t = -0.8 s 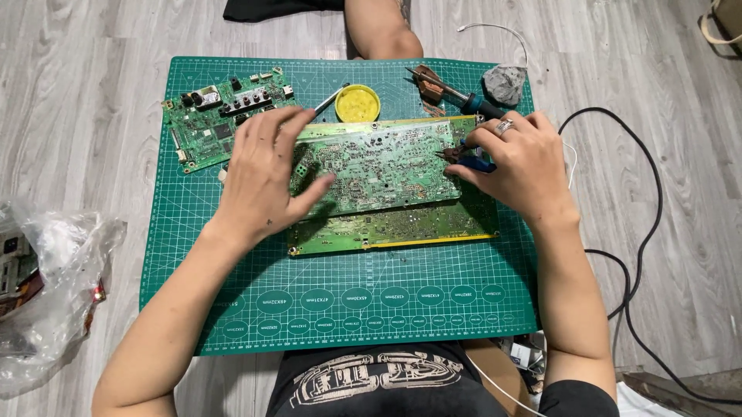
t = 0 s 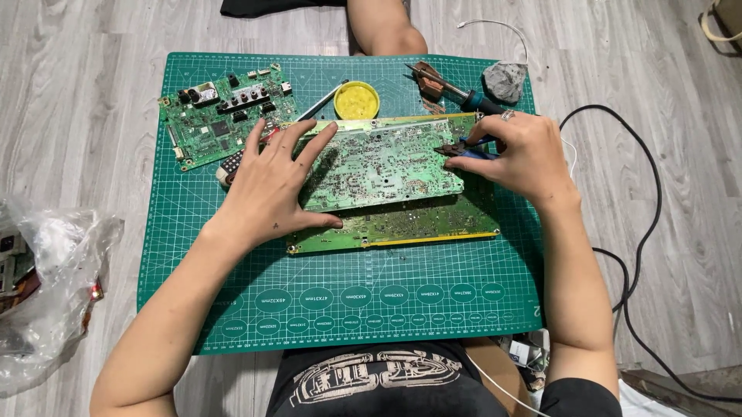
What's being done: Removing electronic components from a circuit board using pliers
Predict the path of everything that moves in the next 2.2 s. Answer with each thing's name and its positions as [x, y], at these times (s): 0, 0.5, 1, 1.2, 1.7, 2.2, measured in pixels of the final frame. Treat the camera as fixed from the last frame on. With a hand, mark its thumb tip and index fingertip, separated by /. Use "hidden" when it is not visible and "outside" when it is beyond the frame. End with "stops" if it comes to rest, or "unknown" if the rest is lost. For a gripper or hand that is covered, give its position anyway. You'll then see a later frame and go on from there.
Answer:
blue-handled pliers: [465, 151] [465, 150] [470, 144] [465, 149] [410, 202] [411, 204]
left hand: [339, 224]/[336, 121] [343, 225]/[334, 121] [343, 226]/[333, 121] [353, 227]/[348, 133] [376, 210]/[378, 201] [374, 212]/[375, 209]
right hand: [454, 157]/[475, 145] [450, 159]/[468, 146] [461, 150]/[470, 139] [445, 163]/[457, 147] [399, 215]/[412, 195] [401, 217]/[413, 199]

